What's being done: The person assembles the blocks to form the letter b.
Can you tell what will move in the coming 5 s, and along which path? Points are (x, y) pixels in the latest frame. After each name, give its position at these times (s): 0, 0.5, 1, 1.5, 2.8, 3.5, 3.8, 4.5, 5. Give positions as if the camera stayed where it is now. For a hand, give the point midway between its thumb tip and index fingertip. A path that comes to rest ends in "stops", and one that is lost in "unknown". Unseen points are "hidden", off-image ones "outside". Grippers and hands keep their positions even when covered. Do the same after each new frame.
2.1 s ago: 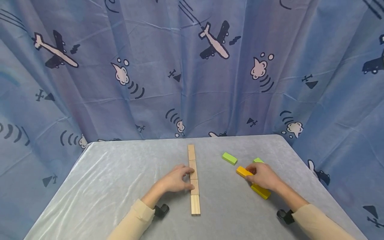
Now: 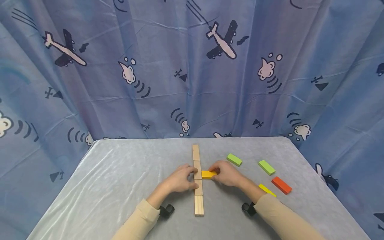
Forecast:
light green block: (235, 159) (235, 159) (235, 159) (235, 159) (233, 159) (233, 161) (234, 164) (228, 174) (225, 177)
right hand: (217, 175) (216, 175) (216, 175) (223, 167) (241, 158) (241, 161) (242, 164) (235, 174) (232, 178)

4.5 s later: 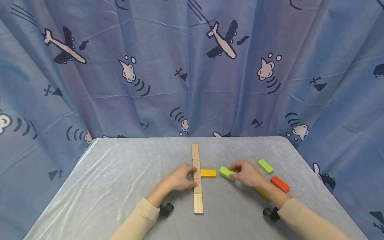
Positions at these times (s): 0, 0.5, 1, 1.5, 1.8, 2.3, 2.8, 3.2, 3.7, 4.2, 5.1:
yellow block: (263, 194) (263, 194) (263, 194) (263, 194) (263, 194) (263, 194) (263, 194) (264, 192) (262, 192) (260, 191) (241, 191)
right hand: (234, 173) (232, 177) (231, 177) (231, 178) (233, 178) (245, 181) (257, 181) (265, 186) (266, 190) (264, 192) (245, 191)

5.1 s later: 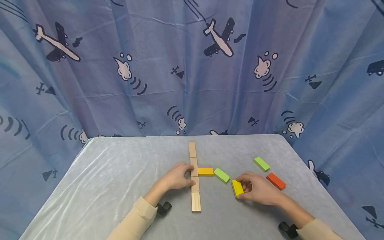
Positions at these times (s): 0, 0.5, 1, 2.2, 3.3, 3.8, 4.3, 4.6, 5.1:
red block: (276, 181) (276, 181) (276, 181) (276, 182) (271, 182) (262, 185) (251, 187) (246, 191) (239, 200)
right hand: (242, 189) (237, 189) (237, 189) (276, 174) (276, 183) (268, 185) (257, 187) (252, 191) (244, 200)

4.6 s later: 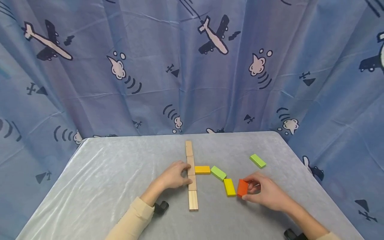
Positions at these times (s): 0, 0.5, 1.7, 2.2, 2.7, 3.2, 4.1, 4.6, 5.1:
red block: (242, 188) (235, 197) (228, 207) stops
right hand: (248, 188) (240, 197) (235, 208) (235, 205) (241, 192) (250, 174) (264, 159) (267, 162) (264, 164)

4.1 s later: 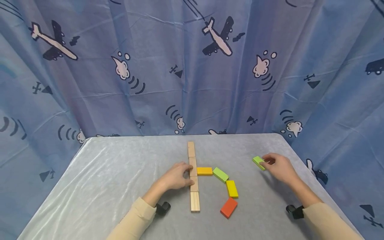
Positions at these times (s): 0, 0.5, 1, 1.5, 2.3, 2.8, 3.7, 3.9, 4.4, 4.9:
light green block: (260, 163) (261, 163) (258, 164) (247, 166) (231, 175) (221, 184) (210, 202) stops
left hand: (200, 174) (200, 175) (200, 175) (200, 175) (202, 184) stops
right hand: (267, 161) (270, 164) (267, 166) (256, 167) (240, 176) (230, 185) (219, 204) (219, 206) (218, 207) (220, 203)

